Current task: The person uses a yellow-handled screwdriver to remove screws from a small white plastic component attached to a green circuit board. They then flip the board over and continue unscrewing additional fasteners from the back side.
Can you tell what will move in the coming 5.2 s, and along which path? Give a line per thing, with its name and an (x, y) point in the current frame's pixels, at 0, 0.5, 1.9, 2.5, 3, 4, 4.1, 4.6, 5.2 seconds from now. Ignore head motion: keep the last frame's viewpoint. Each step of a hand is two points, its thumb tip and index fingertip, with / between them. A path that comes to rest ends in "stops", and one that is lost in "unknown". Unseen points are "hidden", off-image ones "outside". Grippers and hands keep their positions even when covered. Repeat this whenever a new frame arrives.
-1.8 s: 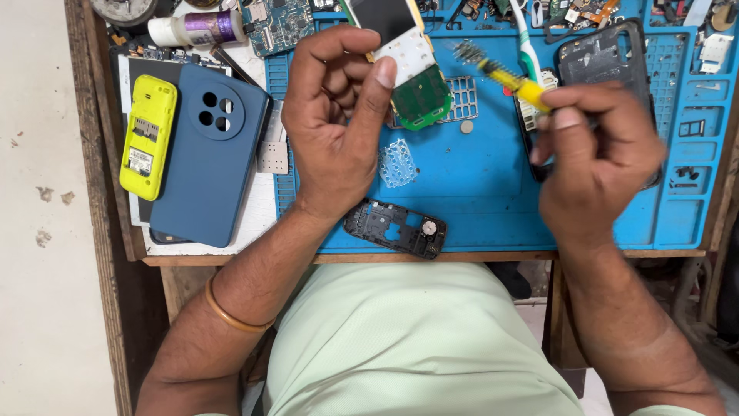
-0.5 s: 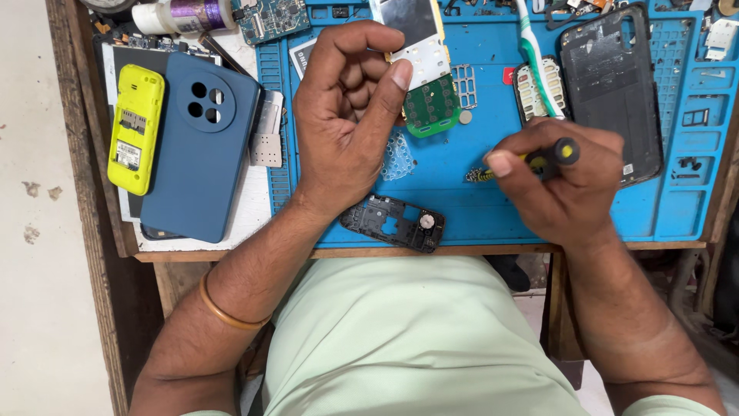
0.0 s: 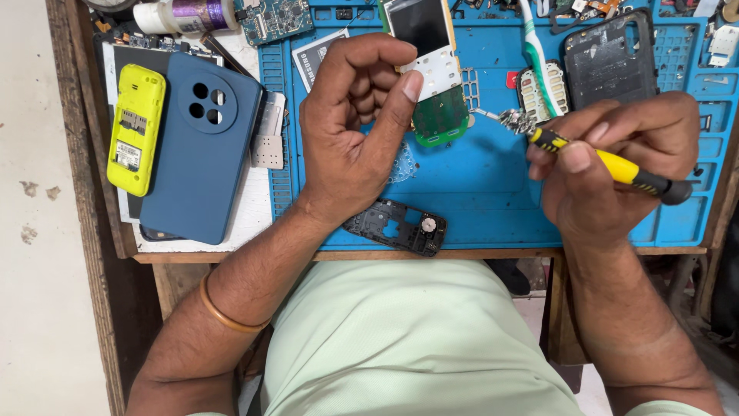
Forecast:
yellow and black screwdriver: (595, 159) (538, 183) (527, 183) (549, 183) (545, 180) (501, 203) (507, 200) (504, 199) (501, 202)
left hand: (413, 85)/(403, 68) (419, 94)/(410, 76) (418, 93)/(410, 78) (414, 94)/(406, 80) (415, 94)/(406, 82) (424, 92)/(412, 74) (418, 92)/(409, 71) (425, 96)/(416, 76) (410, 82)/(397, 65)
right hand: (567, 147)/(602, 125) (502, 162)/(515, 151) (495, 162)/(507, 151) (519, 155)/(534, 146) (517, 152)/(529, 146) (467, 179)/(477, 176) (475, 181)/(488, 175) (475, 180)/(485, 176) (469, 178)/(479, 177)

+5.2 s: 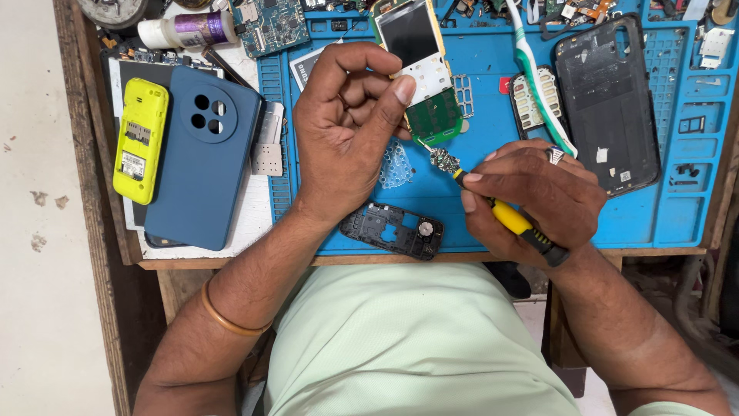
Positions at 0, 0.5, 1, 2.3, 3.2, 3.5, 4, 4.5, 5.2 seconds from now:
green phone circuit board with screen and white keypad film: (419, 69) (418, 69) (449, 95) (455, 116) (454, 119) (451, 107) (423, 75) stops
yellow and black screwdriver: (495, 206) (566, 146) (519, 148) (510, 156) (511, 155) (524, 145) (565, 175) (540, 175) (520, 186)
left hand: (404, 88)/(391, 72) (403, 88)/(392, 72) (432, 117)/(423, 93) (448, 143)/(436, 133) (445, 134)/(434, 106) (443, 124)/(405, 20) (421, 96)/(378, 11) (418, 96)/(378, 13) (421, 96)/(381, 18)
right hand: (464, 182)/(473, 181) (539, 134)/(538, 124) (488, 155)/(493, 132) (472, 171)/(482, 137) (479, 168)/(485, 142) (496, 149)/(495, 130) (540, 158)/(547, 136) (513, 154)/(517, 137) (497, 166)/(498, 155)

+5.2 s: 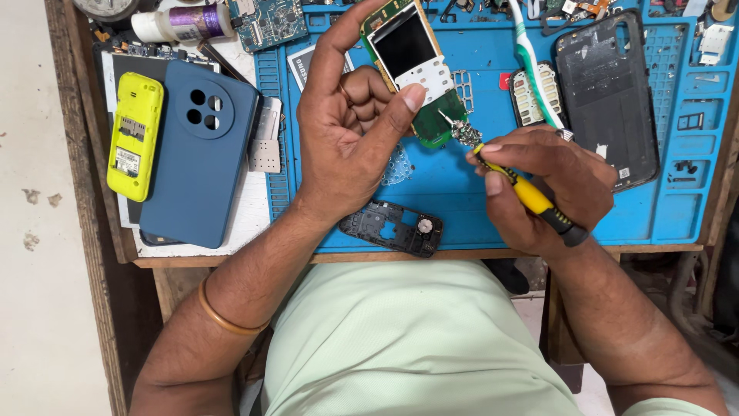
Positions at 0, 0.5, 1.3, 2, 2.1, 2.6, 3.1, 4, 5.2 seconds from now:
green phone circuit board with screen and white keypad film: (415, 72) (412, 71) (411, 70) (412, 71) (412, 71) (416, 70) (400, 60) (409, 75) (413, 73)
yellow and black screwdriver: (517, 183) (517, 183) (502, 198) (499, 197) (494, 200) (507, 196) (505, 198) (500, 197) (506, 196)
left hand: (416, 92)/(374, 12) (413, 95)/(372, 18) (413, 90)/(369, 13) (412, 91)/(371, 17) (415, 90)/(373, 13) (418, 95)/(372, 14) (399, 81)/(354, 4) (411, 92)/(366, 22) (413, 97)/(373, 14)
right hand: (493, 163)/(494, 151) (493, 161)/(493, 147) (474, 182)/(472, 170) (471, 181)/(466, 166) (469, 185)/(464, 173) (479, 179)/(477, 166) (477, 188)/(472, 175) (471, 184)/(470, 174) (480, 183)/(473, 173)

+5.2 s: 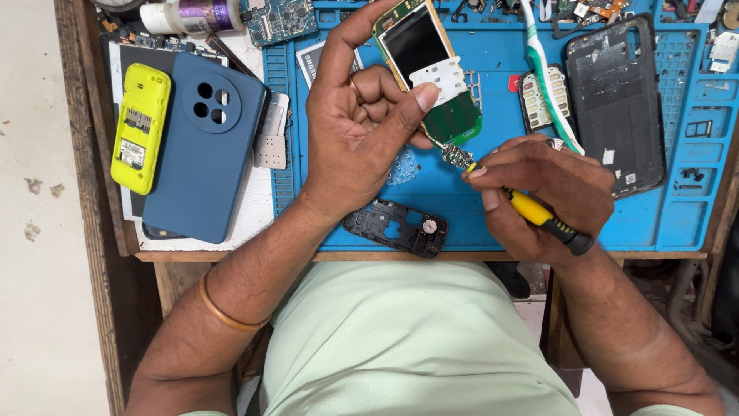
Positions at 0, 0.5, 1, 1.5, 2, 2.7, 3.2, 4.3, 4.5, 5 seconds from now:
green phone circuit board with screen and white keypad film: (427, 72) (433, 74) (426, 70) (433, 75) (421, 67) (470, 135) (507, 127) (531, 112) stops
yellow and black screwdriver: (516, 199) (520, 196) (524, 198) (519, 193) (510, 191) (549, 136) (584, 138) (607, 140) (606, 139) (604, 131)
left hand: (426, 95)/(389, 10) (430, 102)/(395, 11) (428, 87)/(390, 8) (439, 97)/(398, 11) (425, 90)/(382, 11) (465, 153)/(468, 68) (457, 125)/(480, 92) (469, 171)/(465, 156) (468, 177)/(470, 153) (471, 189)/(478, 154)
right hand: (490, 185)/(484, 174) (488, 185)/(482, 177) (489, 182)/(485, 172) (491, 182)/(484, 171) (477, 176)/(471, 168) (505, 142)/(529, 128) (526, 132)/(565, 128) (545, 122)/(590, 126) (545, 125)/(590, 127) (549, 116)/(585, 123)

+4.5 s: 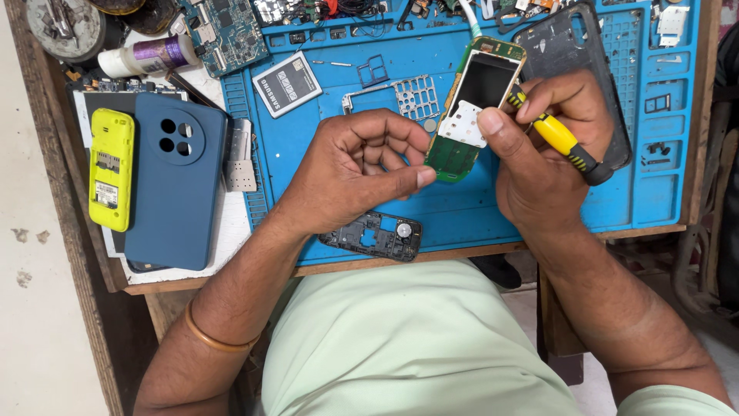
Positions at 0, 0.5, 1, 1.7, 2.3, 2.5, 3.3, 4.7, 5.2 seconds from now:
green phone circuit board with screen and white keypad film: (475, 110) (473, 110) (474, 114) (474, 116) (468, 121) (467, 121) (453, 133) (481, 109) (481, 109)
yellow and black screwdriver: (547, 126) (545, 118) (546, 127) (547, 130) (541, 133) (540, 134) (526, 122) (556, 124) (554, 126)
left hand: (423, 178)/(423, 154) (426, 189)/(429, 155) (427, 179)/(421, 163) (426, 181)/(418, 171) (425, 173)/(425, 154) (423, 172)/(423, 155) (419, 156)/(425, 161) (420, 166)/(431, 153) (428, 178)/(426, 162)
right hand: (489, 119)/(531, 115) (491, 110)/(527, 112) (490, 114)/(528, 116) (490, 118)/(530, 117) (482, 123)/(522, 124) (481, 126)/(521, 122) (474, 127)/(507, 125) (499, 113)/(539, 106) (498, 112)/(536, 116)

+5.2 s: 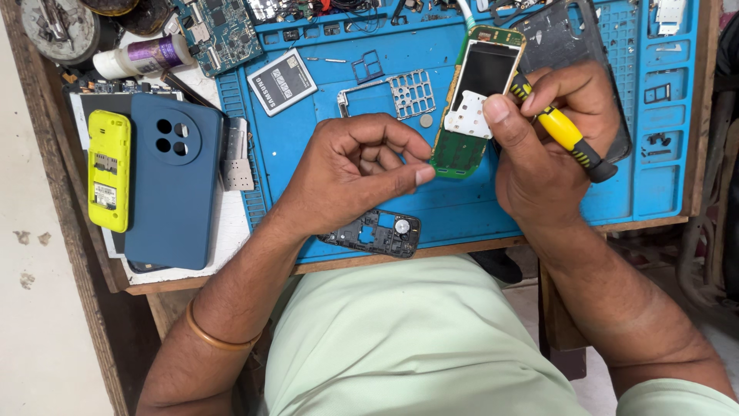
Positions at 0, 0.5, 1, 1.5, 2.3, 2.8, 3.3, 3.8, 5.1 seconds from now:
green phone circuit board with screen and white keypad film: (477, 103) (477, 105) (476, 105) (471, 111) (470, 107) (471, 109) (473, 107) (478, 105) (438, 128)
yellow and black screwdriver: (552, 119) (553, 123) (552, 123) (549, 126) (548, 121) (547, 128) (552, 124) (556, 120) (508, 130)
left hand: (425, 175)/(423, 158) (425, 175)/(421, 160) (424, 173)/(421, 157) (423, 168)/(422, 165) (416, 162)/(419, 157) (424, 172)/(420, 163) (421, 161)/(426, 158) (416, 152)/(433, 154) (424, 165)/(413, 126)
right hand: (495, 105)/(534, 109) (493, 108)/(535, 111) (490, 106)/(533, 112) (487, 114)/(530, 111) (487, 110)/(529, 110) (488, 110)/(528, 113) (488, 111)/(532, 111) (496, 105)/(538, 108) (463, 129)/(486, 128)

